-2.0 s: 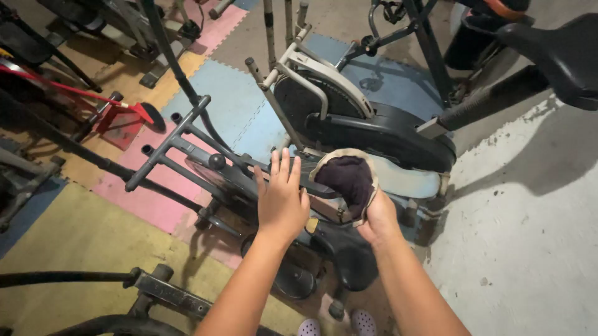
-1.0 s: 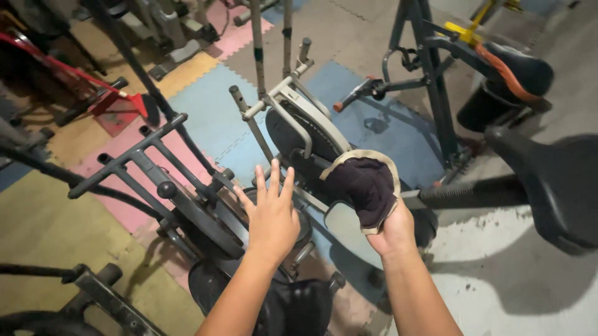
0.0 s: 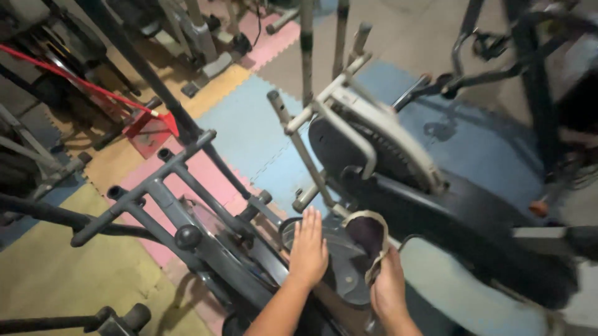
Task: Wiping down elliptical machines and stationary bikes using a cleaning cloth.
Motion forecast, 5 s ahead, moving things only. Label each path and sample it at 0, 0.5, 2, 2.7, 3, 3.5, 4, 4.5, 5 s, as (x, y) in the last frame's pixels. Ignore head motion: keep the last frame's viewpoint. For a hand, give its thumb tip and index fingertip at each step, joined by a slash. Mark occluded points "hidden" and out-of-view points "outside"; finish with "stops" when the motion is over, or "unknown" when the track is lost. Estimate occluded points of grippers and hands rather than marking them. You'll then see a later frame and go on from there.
round dark purple cleaning cloth with beige edge: (367, 239) (355, 256) (350, 265) (344, 270) (337, 254) (346, 255) (353, 280) (347, 257) (348, 255)
left hand: (324, 242)/(317, 212) (327, 245)/(320, 225) (330, 243)/(314, 234) (327, 245)/(312, 234) (336, 246)/(325, 236) (338, 247)/(326, 235) (328, 243)/(320, 234) (325, 246)/(315, 232) (321, 246)/(305, 233)
right hand: (385, 253)/(377, 239) (348, 276)/(345, 259) (348, 286)/(339, 271) (341, 290)/(334, 276) (319, 273)/(320, 264) (329, 273)/(327, 263) (356, 298)/(347, 296) (337, 275)/(334, 259) (342, 272)/(339, 254)

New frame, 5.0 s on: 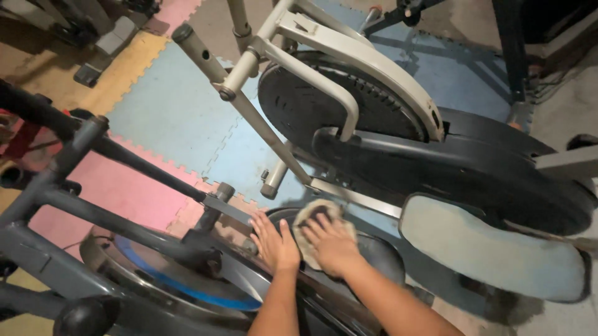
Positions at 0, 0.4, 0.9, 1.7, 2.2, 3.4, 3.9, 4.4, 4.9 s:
round dark purple cleaning cloth with beige edge: (320, 226) (290, 215) (317, 220) (344, 263) (339, 252) (302, 215) (305, 216) (302, 222) (305, 222)
left hand: (282, 224)/(258, 212) (277, 225)/(255, 208) (287, 222)/(272, 206) (338, 232)/(338, 211) (275, 214)/(265, 200) (259, 211)/(249, 194) (259, 210)/(250, 197) (260, 210)/(252, 196) (260, 205)/(256, 197)
right hand: (316, 250)/(307, 227) (273, 230)/(269, 223) (310, 233)/(309, 217) (335, 267)/(343, 273) (338, 252)/(351, 249) (292, 225)/(289, 210) (295, 226)/(294, 213) (291, 231)/(291, 219) (287, 241)/(286, 238)

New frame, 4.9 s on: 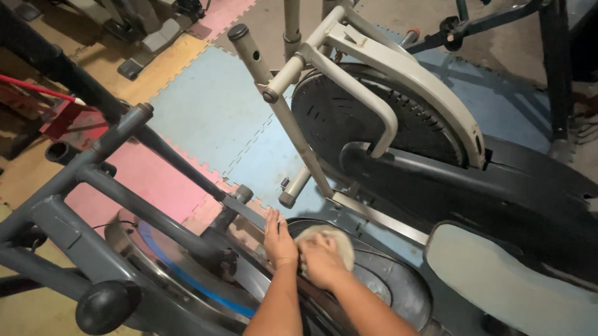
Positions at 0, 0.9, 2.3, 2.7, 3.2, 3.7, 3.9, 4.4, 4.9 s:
round dark purple cleaning cloth with beige edge: (327, 245) (398, 275) (386, 285) (394, 302) outside hidden hidden hidden hidden
left hand: (282, 220)/(279, 211) (323, 228)/(324, 212) (347, 264)/(342, 239) (355, 283)/(348, 245) outside/(515, 220) unknown
right hand: (305, 261)/(305, 258) (377, 289)/(379, 272) (365, 291)/(371, 273) (408, 316)/(401, 280) outside unknown

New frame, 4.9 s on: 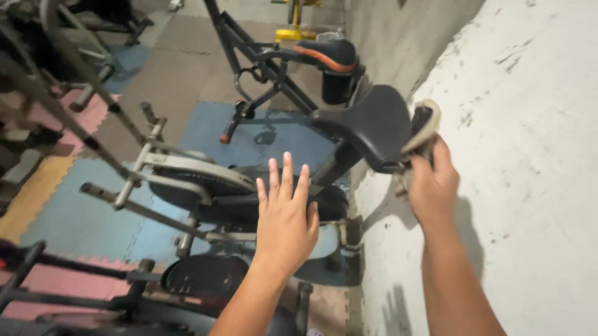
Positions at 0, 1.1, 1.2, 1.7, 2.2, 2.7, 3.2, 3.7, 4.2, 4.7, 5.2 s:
round dark purple cleaning cloth with beige edge: (419, 138) (388, 130) (390, 123) (391, 128) (383, 103) (386, 140) (376, 111) (398, 130) (386, 139) (363, 116) (344, 116)
left hand: (313, 207)/(305, 168) (351, 127)/(348, 111) (355, 117)/(346, 113) (350, 112)/(342, 128) (347, 109)/(339, 123) (346, 109)/(339, 123) (354, 106)/(341, 100) (354, 102)/(341, 120) (353, 103)/(342, 119) (351, 92)/(338, 79) (336, 110)/(329, 98)
right hand: (416, 158)/(423, 127) (372, 142)/(380, 123) (370, 133)/(382, 115) (368, 137)/(380, 119) (372, 105)/(383, 89) (371, 151)/(380, 133) (358, 119)/(355, 109) (394, 124)/(411, 119) (370, 158)/(376, 134) (339, 143)/(343, 116) (327, 139)/(324, 120)

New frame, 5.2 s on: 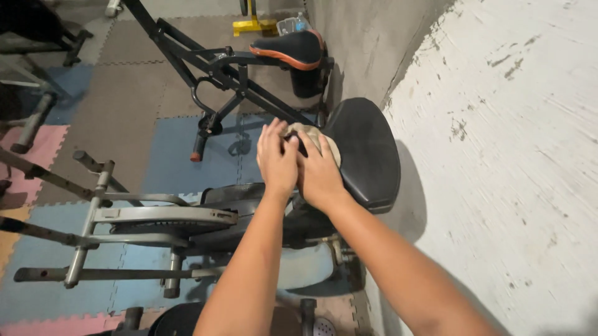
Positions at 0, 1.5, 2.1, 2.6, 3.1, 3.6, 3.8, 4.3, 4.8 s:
round dark purple cleaning cloth with beige edge: (309, 143) (365, 181) (374, 161) (353, 141) (364, 179) (356, 131) (348, 121) (360, 171) (349, 118)
left hand: (297, 139)/(287, 124) (335, 146)/(322, 133) (331, 138)/(319, 133) (331, 135)/(318, 133) (331, 133)/(319, 130) (328, 135)/(315, 127) (326, 136)/(316, 130) stops
right hand: (293, 174)/(285, 151) (332, 200)/(350, 166) (365, 160)/(381, 142) (330, 152)/(328, 121) (343, 194)/(366, 163) (336, 124)/(344, 107) (345, 111)/(358, 95) (341, 180)/(352, 154) (341, 107)/(357, 95)

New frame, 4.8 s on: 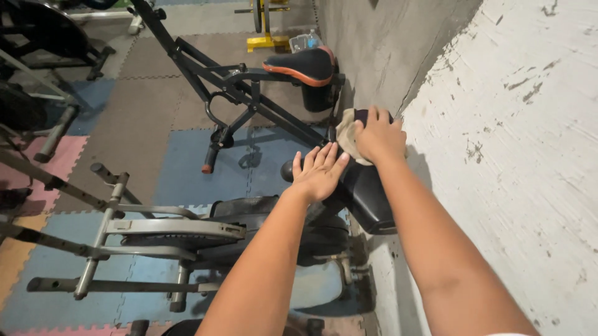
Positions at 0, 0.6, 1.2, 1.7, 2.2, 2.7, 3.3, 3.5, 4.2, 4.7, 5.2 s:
round dark purple cleaning cloth with beige edge: (364, 133) (376, 139) (379, 183) (381, 168) (390, 172) (381, 156) (384, 155) (370, 133) (304, 169) (335, 260) (336, 277)
left hand: (344, 153)/(332, 147) (346, 153)/(334, 144) (351, 159)/(343, 143) (353, 151)/(339, 146) (352, 149)/(339, 153) (359, 149)/(334, 127) (352, 148)/(333, 126) (350, 151)/(328, 124) (295, 208)/(286, 176) (281, 278)/(269, 238) (270, 304)/(256, 266)
right hand: (356, 122)/(374, 110) (371, 129)/(387, 117) (368, 184)/(384, 160) (365, 165)/(380, 146) (392, 169)/(413, 152) (359, 160)/(356, 140) (388, 144)/(403, 134) (358, 124)/(369, 113) (290, 186)/(280, 167) (330, 266)/(338, 241) (337, 298)/(332, 272)

